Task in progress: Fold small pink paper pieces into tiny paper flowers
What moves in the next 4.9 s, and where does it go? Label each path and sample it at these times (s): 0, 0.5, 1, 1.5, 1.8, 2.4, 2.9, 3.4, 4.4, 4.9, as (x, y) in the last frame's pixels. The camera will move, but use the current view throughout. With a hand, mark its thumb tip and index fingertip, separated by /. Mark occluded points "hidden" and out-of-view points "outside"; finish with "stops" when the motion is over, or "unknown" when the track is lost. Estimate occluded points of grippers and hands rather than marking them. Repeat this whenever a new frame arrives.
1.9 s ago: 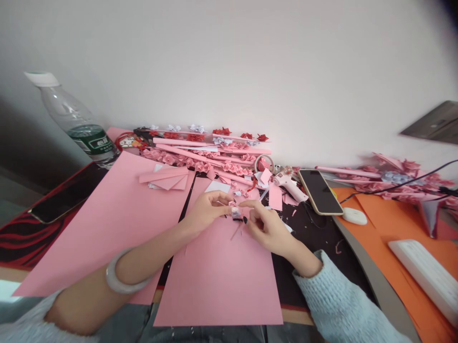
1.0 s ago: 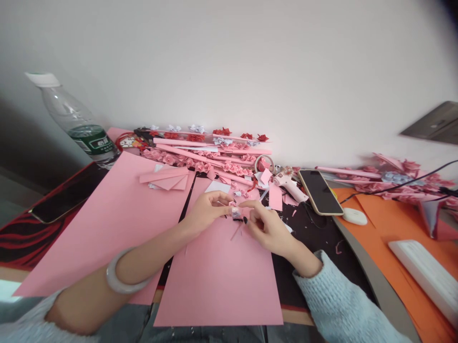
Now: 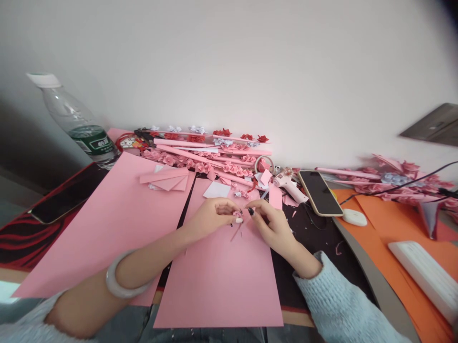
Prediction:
right hand: (254, 213)/(247, 208) (254, 212)/(247, 209) (251, 216)/(246, 213) (245, 219)/(244, 219) (243, 218)/(248, 224) (243, 215)/(249, 223) stops

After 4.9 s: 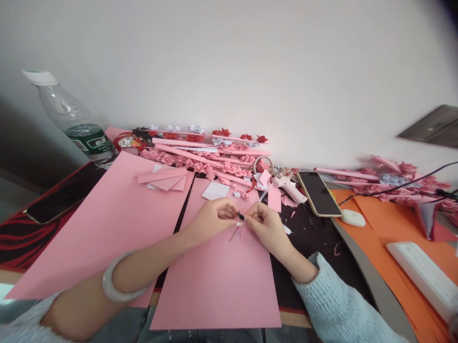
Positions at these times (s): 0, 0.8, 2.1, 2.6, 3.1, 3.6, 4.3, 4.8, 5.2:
right hand: (243, 215)/(249, 220) (245, 213)/(247, 216) (240, 220)/(248, 223) (241, 217)/(250, 223) (243, 217)/(252, 225) (250, 205)/(258, 217) (251, 208)/(251, 214) (243, 221)/(243, 220) (244, 217)/(246, 221)

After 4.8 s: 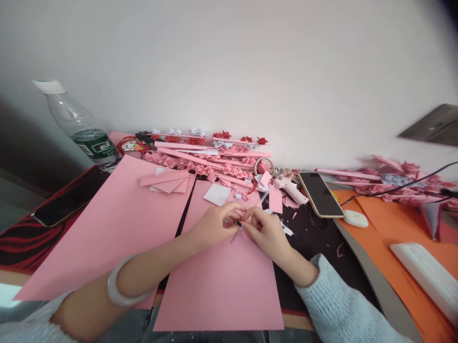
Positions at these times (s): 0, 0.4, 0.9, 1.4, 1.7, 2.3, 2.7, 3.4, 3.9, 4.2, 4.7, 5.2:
tiny pink paper flower: (241, 218) (242, 217) (242, 221) (242, 222) (243, 223) (243, 223) (243, 222) (240, 208) (241, 212) stops
left hand: (240, 227)/(248, 215) (242, 225)/(247, 216) (244, 226)/(244, 215) (245, 226)/(244, 216) (245, 227)/(245, 217) (242, 226)/(246, 218) (245, 225)/(245, 216) (240, 212)/(237, 208) (241, 216)/(236, 211) (241, 216)/(236, 210) (240, 211)/(239, 211) (233, 205)/(235, 203)
right hand: (244, 223)/(244, 221) (246, 218)/(247, 223) (243, 215)/(249, 222) (243, 216)/(251, 222) (242, 216)/(251, 224) (242, 217)/(251, 225) (245, 214)/(253, 223) (249, 217)/(245, 212) (246, 223)/(240, 212) stops

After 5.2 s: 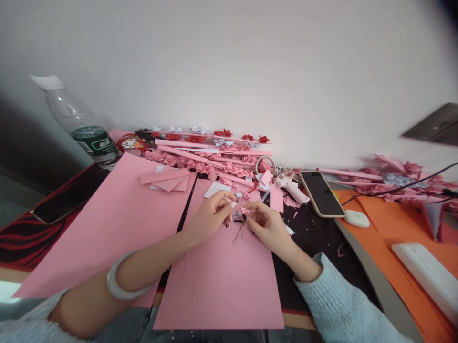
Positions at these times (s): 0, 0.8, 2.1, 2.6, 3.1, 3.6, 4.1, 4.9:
tiny pink paper flower: (244, 211) (241, 209) (240, 218) stops
left hand: (234, 204)/(236, 202) (242, 214)/(245, 211) (246, 227)/(245, 219) stops
right hand: (247, 217)/(242, 211) (251, 217)/(240, 208) (251, 211)/(248, 217) (244, 220)/(246, 221) (243, 218)/(247, 223) (241, 220)/(250, 226) (250, 208)/(253, 220) (247, 220)/(249, 229)

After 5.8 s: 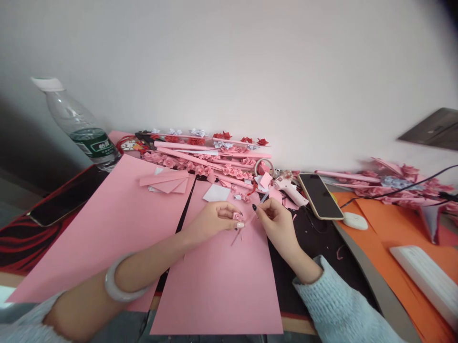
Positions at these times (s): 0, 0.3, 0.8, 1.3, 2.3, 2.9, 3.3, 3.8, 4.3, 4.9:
tiny pink paper flower: (238, 217) (237, 209) (243, 209) (243, 214) (254, 190) stops
left hand: (243, 226)/(240, 216) (232, 197)/(239, 204) (232, 200)/(245, 204) (234, 202)/(245, 209) (215, 193)/(218, 179) (216, 198)/(221, 191) (224, 200)/(216, 200) (221, 198)/(217, 200) (223, 201)/(216, 200) (216, 193)/(212, 200)
right hand: (258, 207)/(260, 213) (264, 204)/(259, 199) (252, 213)/(246, 209) (253, 216)/(247, 216) (258, 194)/(251, 191) (266, 198)/(260, 192) (265, 198)/(258, 194) stops

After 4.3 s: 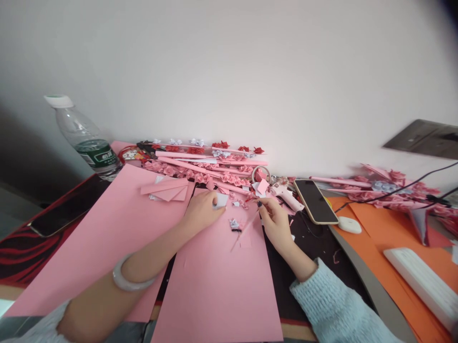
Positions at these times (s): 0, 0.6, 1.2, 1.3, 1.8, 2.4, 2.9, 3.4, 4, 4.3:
small white paper square: (221, 199) (221, 203) (246, 215) (246, 214) (242, 213) (243, 213) (238, 213) (239, 214) (240, 221) (241, 222)
left hand: (222, 208)/(215, 207) (215, 200)/(211, 208) (234, 216)/(238, 221) (234, 214)/(239, 212) (236, 210)/(242, 205) (236, 208)/(238, 207) (235, 210)/(241, 206) (231, 203)/(239, 204) (238, 217)/(241, 212) (237, 217)/(239, 217)
right hand: (261, 205)/(254, 202) (261, 205)/(255, 202) (252, 210)/(247, 204) (251, 212)/(249, 203) (255, 214)/(246, 203) (254, 213)/(245, 203) (254, 216)/(241, 207) (256, 220)/(239, 210) (248, 216)/(245, 219) (247, 216)/(253, 227)

